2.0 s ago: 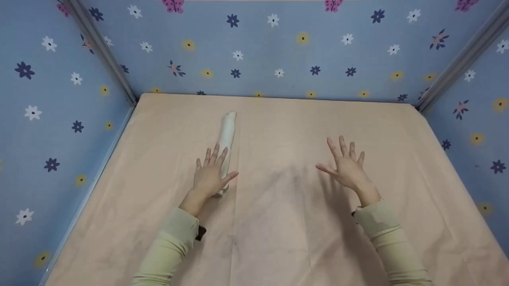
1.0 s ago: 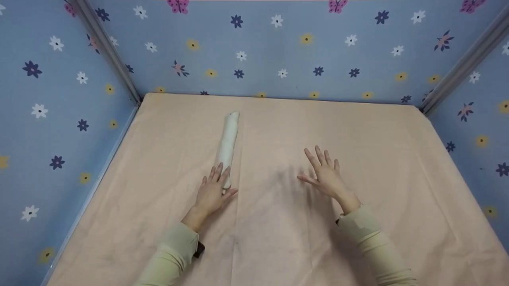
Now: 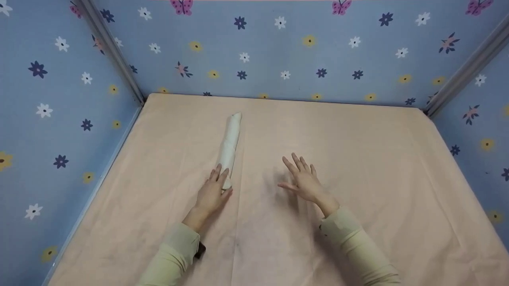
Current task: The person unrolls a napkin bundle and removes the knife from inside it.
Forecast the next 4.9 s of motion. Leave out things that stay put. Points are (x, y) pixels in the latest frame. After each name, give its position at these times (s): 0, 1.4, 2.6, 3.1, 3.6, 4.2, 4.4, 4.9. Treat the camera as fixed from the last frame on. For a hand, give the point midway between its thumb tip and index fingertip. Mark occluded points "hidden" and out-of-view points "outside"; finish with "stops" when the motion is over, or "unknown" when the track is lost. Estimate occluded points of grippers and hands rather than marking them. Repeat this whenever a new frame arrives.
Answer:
left hand: (225, 175) (211, 173) (196, 172) (195, 174) (202, 180) (204, 185) (205, 187) unknown

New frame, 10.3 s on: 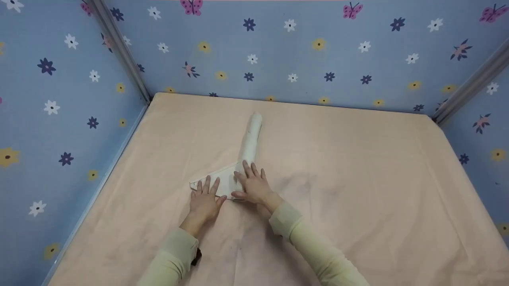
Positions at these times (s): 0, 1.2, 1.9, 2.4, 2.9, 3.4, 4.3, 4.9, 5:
right hand: (228, 179) (242, 181) (249, 181) (242, 178) (228, 180) (225, 183) (235, 185) (242, 187) (243, 187)

